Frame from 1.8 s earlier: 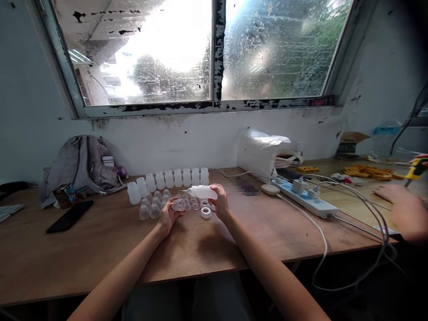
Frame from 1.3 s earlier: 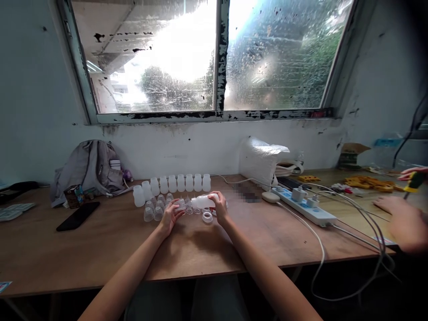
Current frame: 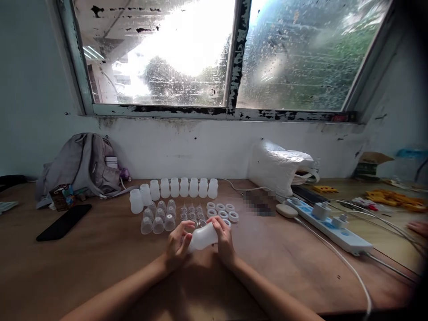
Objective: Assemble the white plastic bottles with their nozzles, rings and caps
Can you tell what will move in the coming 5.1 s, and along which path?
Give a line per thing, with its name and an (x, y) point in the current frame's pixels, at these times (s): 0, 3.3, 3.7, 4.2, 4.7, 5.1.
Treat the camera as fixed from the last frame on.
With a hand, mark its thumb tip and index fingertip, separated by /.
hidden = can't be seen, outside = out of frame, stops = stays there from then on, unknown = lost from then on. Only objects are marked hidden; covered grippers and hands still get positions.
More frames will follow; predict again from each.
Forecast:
white plastic bottle with nozzle and ring: (204, 236) (224, 188) stops
clear dome cap: (189, 242) (227, 178) stops
clear nozzle: hidden (204, 224) (204, 224) (195, 241) stops
white screw ring: (216, 232) (216, 232) (216, 232) (214, 231) (212, 229) (194, 234)
right hand: (213, 220)/(209, 226) (229, 188)/(230, 191) (202, 215)/(204, 215) (195, 235)/(197, 229) (216, 230)/(211, 226) (199, 240)/(189, 231)

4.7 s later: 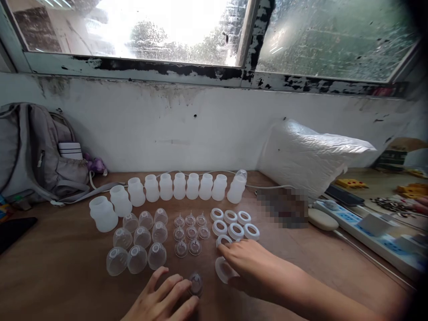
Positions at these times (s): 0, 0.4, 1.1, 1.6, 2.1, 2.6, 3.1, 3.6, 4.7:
clear nozzle: (195, 283) (194, 286) (191, 295) (192, 281) (193, 283) (199, 265) (202, 231) (204, 205) (199, 206)
white screw ring: (225, 270) (194, 282) (191, 299) (192, 284) (194, 286) (199, 267) (204, 233) (206, 206) (202, 206)
left hand: (187, 316)/(195, 302) (180, 317)/outside (183, 313)/(181, 292) (191, 287)/(195, 272) (192, 292)/(198, 275) (192, 272)/(203, 256) (198, 235)/(204, 218) (201, 219)/(207, 196) (198, 215)/(204, 200)
right hand: (231, 274)/(223, 263) (203, 300)/(186, 280) (193, 281)/(192, 285) (193, 281)/(192, 275) (197, 283)/(193, 271) (203, 266)/(207, 264) (205, 231)/(209, 230) (202, 205)/(205, 202) (201, 205)/(203, 202)

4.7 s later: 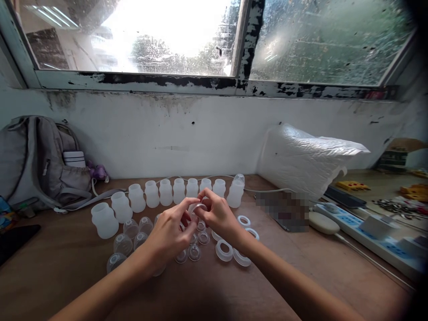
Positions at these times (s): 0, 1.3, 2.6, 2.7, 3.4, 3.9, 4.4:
white plastic bottle: (219, 188) (219, 188) (213, 192) (207, 191) (203, 206) (197, 233) (180, 209)
clear nozzle: (197, 210) (184, 207) (176, 198) (177, 197) (177, 201) (179, 202) (197, 191)
white screw ring: (199, 210) (187, 208) (181, 199) (182, 198) (187, 204) (184, 213) (191, 195)
left hand: (195, 218)/(201, 204) (184, 196)/(186, 194) (177, 191)/(182, 194) (178, 191)/(183, 194) (188, 203)/(188, 198) (182, 205)/(185, 191) (191, 223)/(187, 209)
right hand: (198, 209)/(200, 206) (192, 206)/(191, 203) (210, 192)/(213, 181) (204, 197)/(206, 184) (189, 221)/(193, 191) (186, 216)/(179, 210) (193, 199)/(188, 197)

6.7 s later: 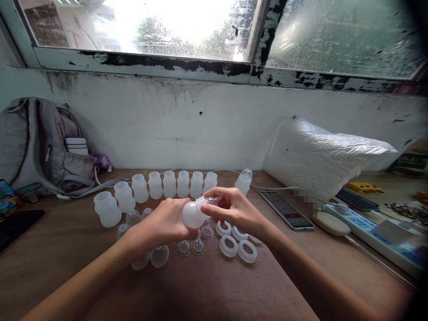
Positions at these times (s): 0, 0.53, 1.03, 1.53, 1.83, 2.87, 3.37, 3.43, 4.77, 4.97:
white plastic bottle: (191, 216) (184, 219) (208, 228) (175, 204) (173, 201) (218, 181) (233, 176) (232, 178) (219, 185) (219, 186)
clear nozzle: (214, 202) (208, 187) (225, 201) (198, 193) (195, 190) (189, 164) (203, 173) (201, 176) (185, 185) (185, 186)
white screw ring: (204, 207) (200, 196) (219, 209) (190, 198) (186, 195) (198, 170) (213, 175) (211, 177) (197, 186) (197, 187)
clear dome cap: (159, 255) (159, 255) (159, 255) (159, 255) (159, 255) (162, 255) (177, 182) (178, 183) (181, 185) (182, 186)
left hand: (193, 228)/(193, 221) (201, 229)/(198, 223) (220, 241)/(218, 225) (184, 210)/(175, 199) (184, 209)/(173, 202) (177, 249)/(174, 248) (172, 179)/(173, 183) (174, 180)/(173, 180) (185, 194)/(186, 188) (187, 193)/(185, 185)
right hand: (203, 207)/(202, 205) (215, 194)/(200, 182) (202, 212)/(198, 206) (215, 213)/(218, 209) (210, 210)/(211, 203) (224, 181)/(219, 174) (245, 167)/(239, 169) (243, 168)/(238, 170) (227, 172)/(220, 176) (226, 173)/(218, 178)

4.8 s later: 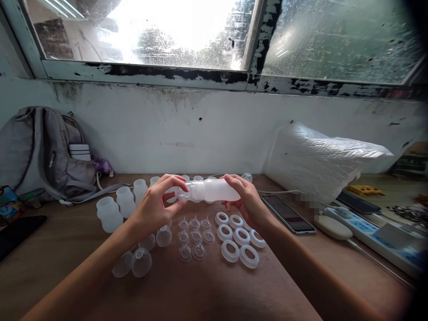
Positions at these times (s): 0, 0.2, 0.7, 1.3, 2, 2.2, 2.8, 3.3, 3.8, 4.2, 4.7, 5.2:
white plastic bottle: (219, 190) (219, 191) (217, 194) (208, 227) (167, 271) (172, 266) (174, 267) (170, 284) (180, 250) (223, 192) (226, 190) (227, 191)
white screw ring: (198, 191) (198, 192) (197, 196) (185, 224) (171, 247) hidden hidden hidden hidden hidden hidden hidden
clear dome cap: (183, 191) (184, 192) (184, 196) (175, 224) (172, 238) (180, 237) (176, 238) (166, 271) (181, 229) (227, 172) (230, 174) (231, 176)
left hand: (186, 200)/(187, 193) (189, 198)/(186, 191) (192, 197)/(189, 187) (185, 199)/(197, 187) (191, 207)/(193, 202) (199, 226)/(204, 227) (191, 235)/(198, 220) (169, 255)/(180, 219) (152, 207)/(162, 196) (166, 228)/(168, 219) (153, 239)/(156, 227) (150, 248)/(151, 242)
right hand: (227, 178)/(221, 181) (226, 178)/(219, 183) (225, 180)/(219, 184) (219, 208)/(210, 219) (167, 281)/(168, 255) (172, 269)/(173, 237) (168, 276)/(170, 242) (181, 316)/(181, 240) (175, 239)/(173, 213) (220, 175)/(224, 165) (223, 174)/(228, 170) (226, 179)/(229, 171)

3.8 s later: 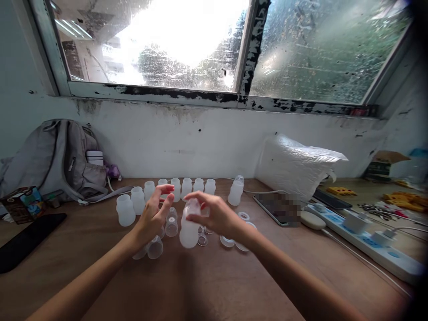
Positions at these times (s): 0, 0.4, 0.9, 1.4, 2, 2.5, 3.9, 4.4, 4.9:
white plastic bottle: (189, 230) (221, 189) (223, 190) stops
clear dome cap: (193, 209) (224, 172) (226, 176) stops
clear nozzle: (191, 240) (191, 240) (191, 240) (191, 240) (192, 239) (198, 260) (195, 256) stops
white screw ring: (227, 241) (227, 241) (227, 241) (227, 241) (228, 239) (210, 256) (197, 256) stops
left hand: (171, 194)/(176, 189) (179, 212)/(179, 208) (169, 221)/(169, 215) (167, 229)/(167, 225) (196, 238)/(196, 234) (203, 278)/(204, 249) (197, 252)/(203, 242) (206, 261)/(205, 242) (209, 272)/(205, 246)
right hand: (188, 217)/(185, 201) (218, 175)/(221, 168) (221, 176)/(224, 173) (223, 179)/(225, 173) (225, 241)/(227, 230) (218, 262)/(213, 241) (206, 262)/(204, 263) (203, 262)/(203, 263) (206, 259)/(204, 259)

